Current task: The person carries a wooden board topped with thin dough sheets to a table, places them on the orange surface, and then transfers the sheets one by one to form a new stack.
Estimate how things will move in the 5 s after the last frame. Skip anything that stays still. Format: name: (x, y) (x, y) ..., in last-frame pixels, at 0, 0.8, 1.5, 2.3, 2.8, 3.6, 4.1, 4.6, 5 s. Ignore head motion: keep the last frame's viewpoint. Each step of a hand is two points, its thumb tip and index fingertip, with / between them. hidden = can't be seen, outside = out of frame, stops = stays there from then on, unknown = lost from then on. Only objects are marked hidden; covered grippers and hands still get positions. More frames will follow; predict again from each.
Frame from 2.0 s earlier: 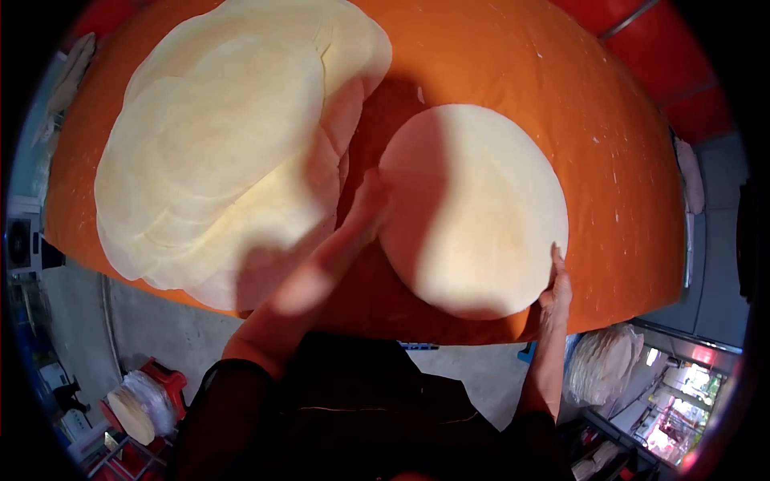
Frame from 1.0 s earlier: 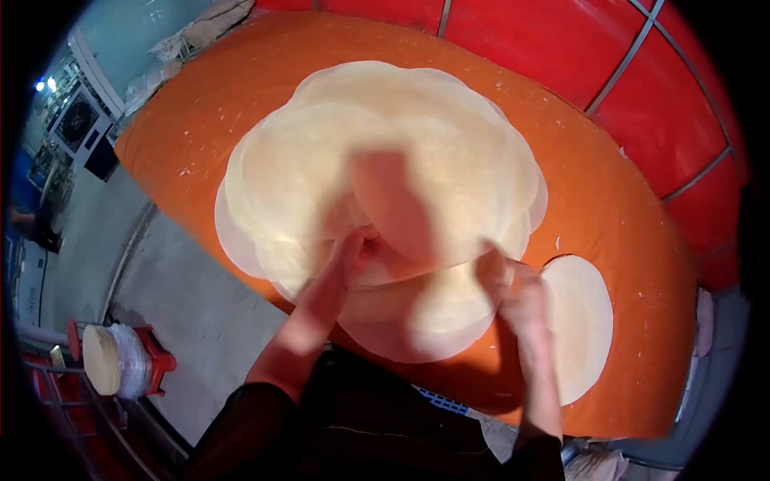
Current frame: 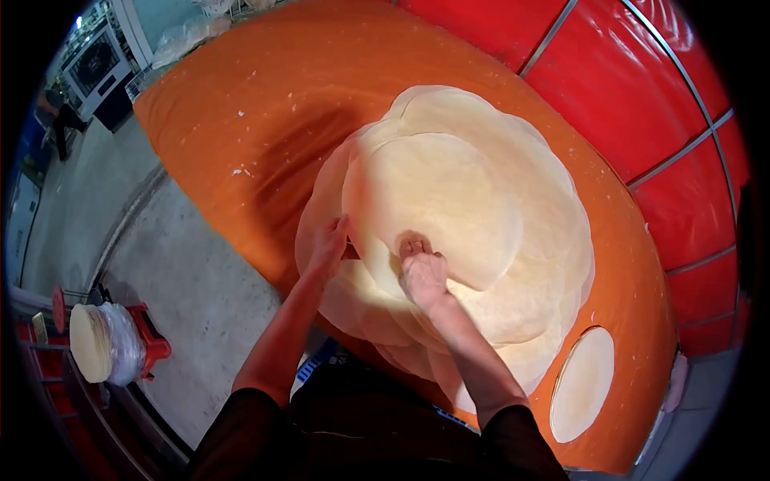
batch of round dough sheets: (439, 210) (474, 156) (463, 137) (540, 188) (540, 182) (509, 244) (525, 129) (436, 194) (560, 111)
left hand: (345, 214)/(360, 227) (376, 186)/(376, 189) (421, 164)/(429, 153) (497, 214)/(497, 201) (466, 212)/(466, 197) (472, 250)/(471, 252) (369, 212)/(365, 213) (374, 182)/(389, 191) (416, 184)/(416, 182)
right hand: (408, 259)/(408, 247) (524, 152)/(522, 152) (442, 184)/(449, 166) (532, 220)/(535, 211) (541, 222)/(538, 212) (488, 303)/(497, 285) (542, 188)/(535, 176) (398, 237)/(412, 215) (600, 109)/(597, 106)

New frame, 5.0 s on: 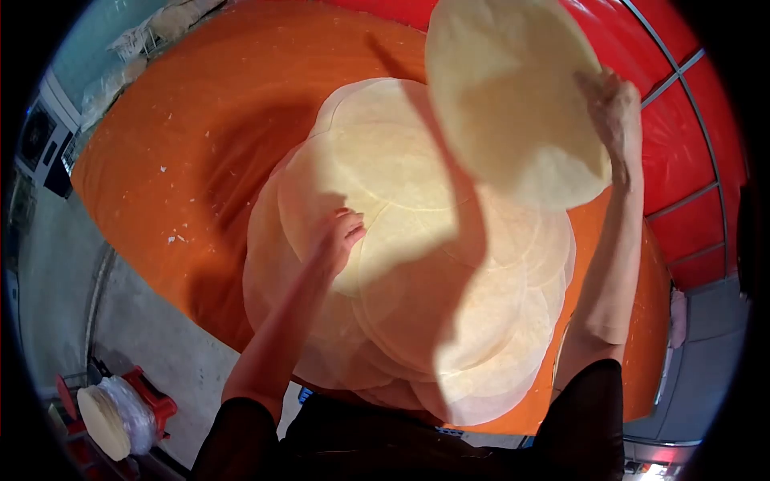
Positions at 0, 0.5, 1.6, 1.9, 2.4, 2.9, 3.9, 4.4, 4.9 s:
batch of round dough sheets: (517, 96) (419, 130) (503, 89) (486, 183) (484, 162) (471, 261) (473, 293) (432, 309) (446, 307)
left hand: (355, 215)/(355, 210) (371, 193)/(367, 189) (423, 213)/(423, 210) (433, 233)/(433, 225) (392, 241)/(385, 230) (355, 272)/(390, 296) (353, 298)/(355, 291) (367, 320)/(355, 308) (382, 315)/(379, 303)
right hand: (572, 86)/(567, 83) (429, 165)/(420, 153) (558, 132)/(549, 123) (481, 231)/(481, 217) (520, 212)/(515, 208) (468, 319)/(464, 290) (574, 316)/(568, 299) (513, 307)/(519, 315) (524, 332)/(524, 321)

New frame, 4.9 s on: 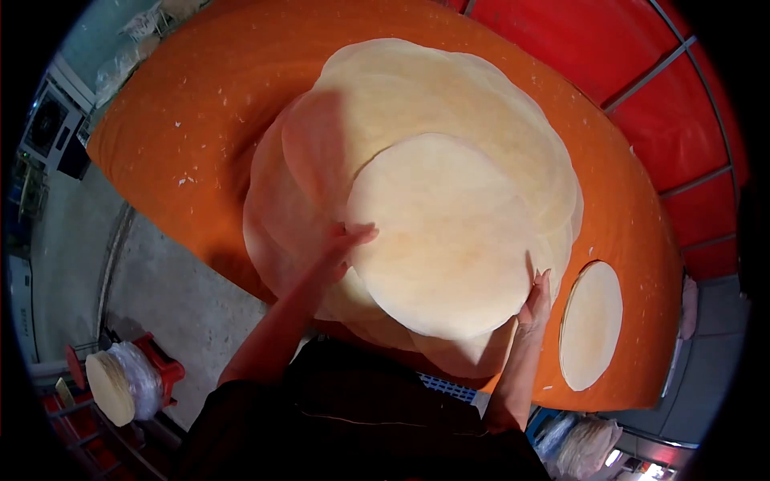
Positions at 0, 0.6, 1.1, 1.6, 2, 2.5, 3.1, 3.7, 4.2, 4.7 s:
batch of round dough sheets: (440, 234) (459, 233) (478, 259) (456, 268) (474, 277) (469, 272) (478, 271) (484, 276) (503, 280) (642, 323)
left hand: (372, 234)/(371, 226) (386, 199)/(395, 200) (395, 248)/(402, 239) (401, 223)/(390, 201) (400, 249)/(397, 231) (403, 241)/(395, 229) (416, 245)/(411, 229) (426, 244)/(426, 235) (430, 237)/(427, 215) (628, 295)/(626, 288)
right hand: (525, 272)/(526, 263) (535, 285)/(535, 269) (541, 313)/(543, 301) (541, 290)/(539, 285) (560, 315)/(552, 301) (534, 323)/(541, 311) (535, 330)/(537, 321) (538, 336)/(539, 324) (554, 324)/(560, 314) (662, 333)/(664, 326)

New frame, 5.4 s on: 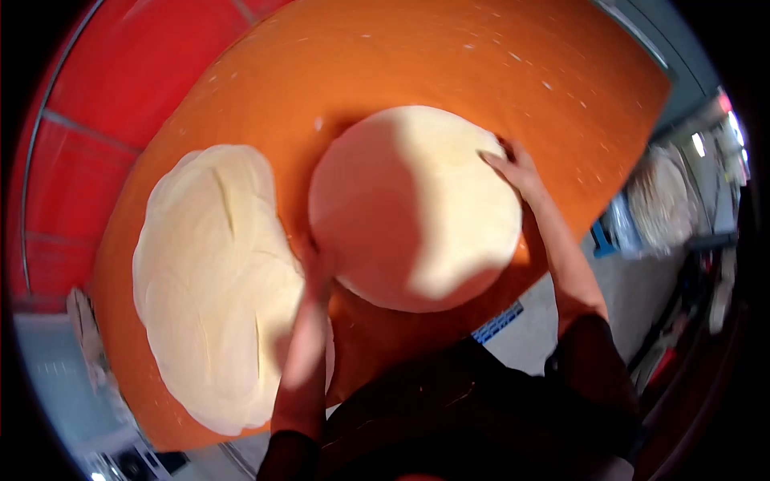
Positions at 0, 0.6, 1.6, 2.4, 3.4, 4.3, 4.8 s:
batch of round dough sheets: (415, 208) (387, 209) stops
batch of round dough sheets: hidden hidden (131, 338) (138, 304) (160, 275) (174, 368) (96, 321)
left hand: (332, 242)/(326, 231) (282, 276)/(270, 270) (181, 388)/(177, 380) (156, 338)/(151, 332) (169, 315)/(165, 299) (179, 399)/(185, 386) (182, 387)/(186, 385)
right hand: (487, 153)/(500, 133) (458, 178)/(455, 141) (119, 317)/(121, 318) (168, 324)/(159, 318) (188, 305)/(175, 294) (213, 395)/(196, 390) (62, 318)/(67, 305)

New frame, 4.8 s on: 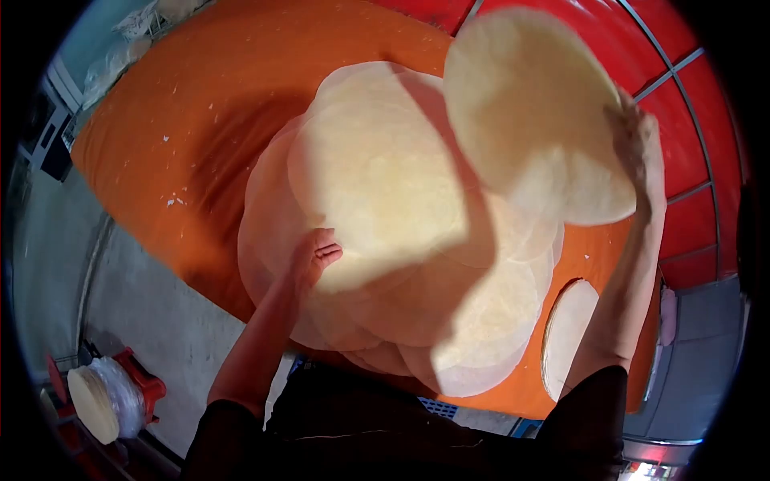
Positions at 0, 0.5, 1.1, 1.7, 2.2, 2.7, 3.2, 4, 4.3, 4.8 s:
batch of round dough sheets: (539, 117) (373, 167) (479, 19) (431, 104) (477, 156) (479, 182) (448, 222) (427, 256) (435, 254) (447, 253)
left hand: (326, 228)/(327, 232) (300, 186)/(330, 188) (373, 150)/(376, 153) (392, 149)/(394, 142) (413, 198)/(409, 198) (430, 167)/(433, 172) (403, 173)/(430, 178) (359, 228)/(351, 232) (369, 225)/(363, 227) (400, 254)/(399, 250)
right hand: (628, 114)/(599, 94) (363, 230)/(356, 203) (521, 50)/(509, 36) (442, 134)/(443, 120) (489, 206)/(485, 201) (458, 228)/(469, 206) (469, 286)/(464, 282) (501, 269)/(508, 273) (499, 303)/(504, 295) (514, 290)/(515, 283)

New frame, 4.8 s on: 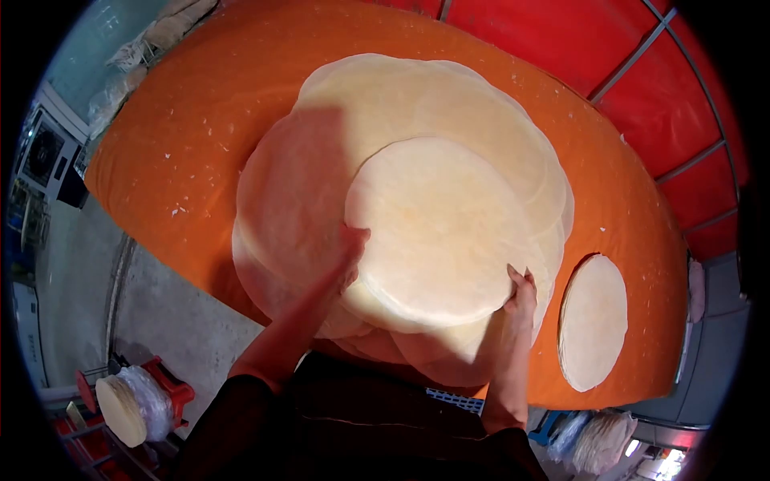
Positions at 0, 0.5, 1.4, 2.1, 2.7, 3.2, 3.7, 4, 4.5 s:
batch of round dough sheets: (436, 232) (452, 241) (466, 265) (615, 326) (591, 327) (601, 315) stops
round dough sheet: hidden hidden hidden hidden hidden hidden (494, 153) (483, 145) (522, 93)
left hand: (381, 236)/(383, 233) (390, 263)/(388, 254) (390, 210)/(391, 203) (601, 327)/(600, 311) (569, 307)/(570, 288) (488, 286)/(487, 279) (380, 274)/(382, 263) (407, 198)/(411, 191) (430, 155)/(431, 157)
right hand: (517, 267)/(519, 260) (526, 286)/(524, 279) (524, 311)/(523, 304) (639, 334)/(642, 323) (622, 346)/(630, 338) (613, 275)/(612, 273) (487, 200)/(482, 175) (474, 196)/(472, 169) (543, 132)/(538, 120)

